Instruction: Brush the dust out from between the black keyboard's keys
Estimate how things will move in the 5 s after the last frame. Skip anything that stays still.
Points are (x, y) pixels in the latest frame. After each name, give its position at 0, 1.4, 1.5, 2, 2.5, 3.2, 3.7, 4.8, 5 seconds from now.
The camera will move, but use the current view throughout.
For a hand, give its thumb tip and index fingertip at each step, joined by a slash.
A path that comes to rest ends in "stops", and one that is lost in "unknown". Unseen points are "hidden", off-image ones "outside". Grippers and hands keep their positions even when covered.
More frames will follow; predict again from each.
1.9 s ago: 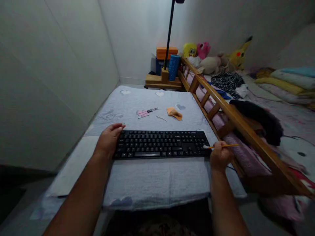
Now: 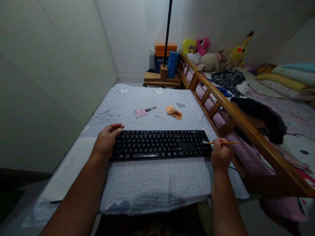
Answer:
small orange-handled brush: (220, 143) (223, 142) (222, 142) (227, 145) (220, 141) (221, 142) (226, 143) (229, 148) (229, 147)
right hand: (217, 140)/(214, 143) (218, 138)/(216, 140) (217, 138)/(214, 138) (223, 141)/(219, 143) (216, 138)/(214, 140) (217, 138)/(215, 140) (222, 140)/(218, 141) (226, 144)/(220, 146) (226, 143)/(221, 145)

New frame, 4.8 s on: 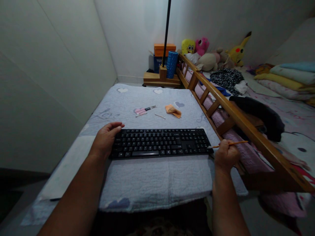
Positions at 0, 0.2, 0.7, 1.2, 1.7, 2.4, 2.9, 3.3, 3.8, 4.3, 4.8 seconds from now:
small orange-handled brush: (228, 145) (228, 144) (230, 146) (232, 147) (234, 147) (217, 139) (222, 140) (222, 141) (224, 144) (229, 147) (216, 146)
right hand: (225, 141)/(219, 144) (225, 140)/(220, 142) (226, 142)/(219, 145) (227, 144)/(221, 148) (230, 142)/(221, 145) (213, 136)/(212, 136) (218, 137)/(216, 137) (219, 138)/(216, 140) (220, 140)/(216, 143) (223, 144)/(218, 147) (211, 144)/(210, 147)

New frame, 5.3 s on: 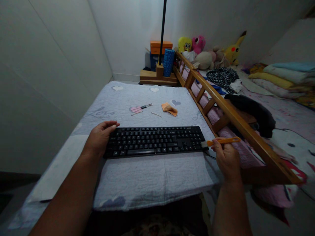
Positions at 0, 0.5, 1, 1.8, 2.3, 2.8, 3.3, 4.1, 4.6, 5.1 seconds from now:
small orange-handled brush: (220, 142) (218, 142) (211, 140) (211, 140) (221, 138) (205, 130) (203, 134) (204, 137) (204, 134) (206, 134)
right hand: (214, 140)/(212, 143) (213, 140)/(211, 143) (205, 139)/(204, 141) (205, 138)/(204, 140) (213, 137)/(212, 137) (201, 129)/(199, 130) (199, 131)/(198, 135) (202, 135)/(200, 140) (201, 131)/(200, 133) (204, 131)/(202, 133)

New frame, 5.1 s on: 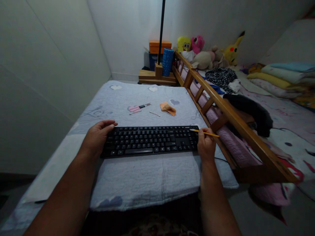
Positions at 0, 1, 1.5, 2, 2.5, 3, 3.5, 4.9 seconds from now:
small orange-handled brush: (204, 133) (205, 134) (209, 138) (209, 133) (212, 137) (218, 140) (219, 142) (208, 143)
right hand: (202, 130)/(200, 133) (202, 131)/(200, 134) (206, 137)/(204, 142) (204, 131)/(202, 132) (208, 135)/(206, 139) (212, 137)/(210, 141) (214, 140)/(211, 144) (201, 141)/(199, 145)

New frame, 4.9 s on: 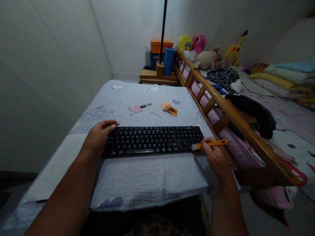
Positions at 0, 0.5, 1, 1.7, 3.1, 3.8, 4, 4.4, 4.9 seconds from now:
small orange-handled brush: (210, 144) (203, 145) (198, 143) (191, 129) (201, 129) (199, 130) (197, 132) (194, 132) (192, 132)
right hand: (203, 142)/(201, 146) (198, 144)/(196, 148) (194, 141)/(192, 144) (186, 127)/(185, 130) (197, 127)/(194, 129) (196, 128)/(193, 130) (193, 129)/(190, 132) (191, 130)/(189, 133) (190, 131)/(187, 133)

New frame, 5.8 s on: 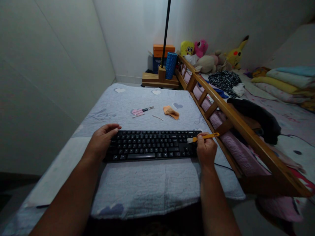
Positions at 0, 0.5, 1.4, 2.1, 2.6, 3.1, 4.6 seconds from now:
small orange-handled brush: (203, 138) (192, 134) (196, 135) (191, 130) (175, 127) (183, 127) (188, 128)
right hand: (199, 135)/(196, 138) (189, 133)/(186, 133) (195, 134)/(191, 134) (189, 128)/(187, 130) (173, 124)/(172, 126) (183, 125)/(181, 128) (186, 126)/(184, 129)

